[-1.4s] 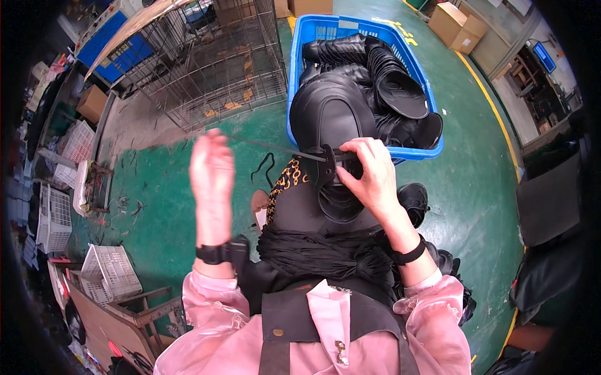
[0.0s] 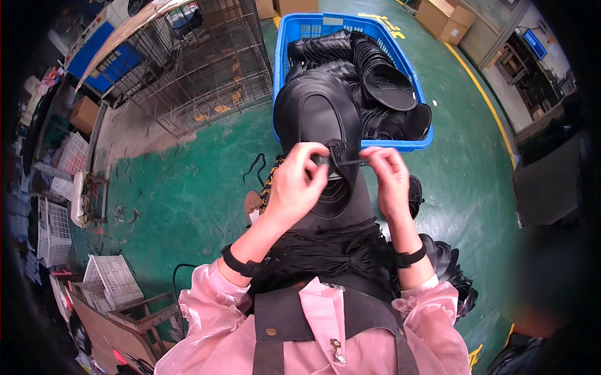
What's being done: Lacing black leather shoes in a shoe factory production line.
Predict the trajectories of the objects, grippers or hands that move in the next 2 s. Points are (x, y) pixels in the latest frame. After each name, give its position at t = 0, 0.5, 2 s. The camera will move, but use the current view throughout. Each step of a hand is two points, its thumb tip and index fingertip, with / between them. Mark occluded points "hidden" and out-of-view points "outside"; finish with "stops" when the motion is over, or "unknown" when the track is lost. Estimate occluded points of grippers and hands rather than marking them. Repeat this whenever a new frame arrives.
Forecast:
black shoelace: (347, 162) (315, 151) (342, 154)
left hand: (320, 170)/(320, 152) (284, 158)/(281, 151) (333, 159)/(329, 160)
right hand: (375, 159)/(372, 159) (421, 170)/(420, 165) (353, 152)/(351, 155)

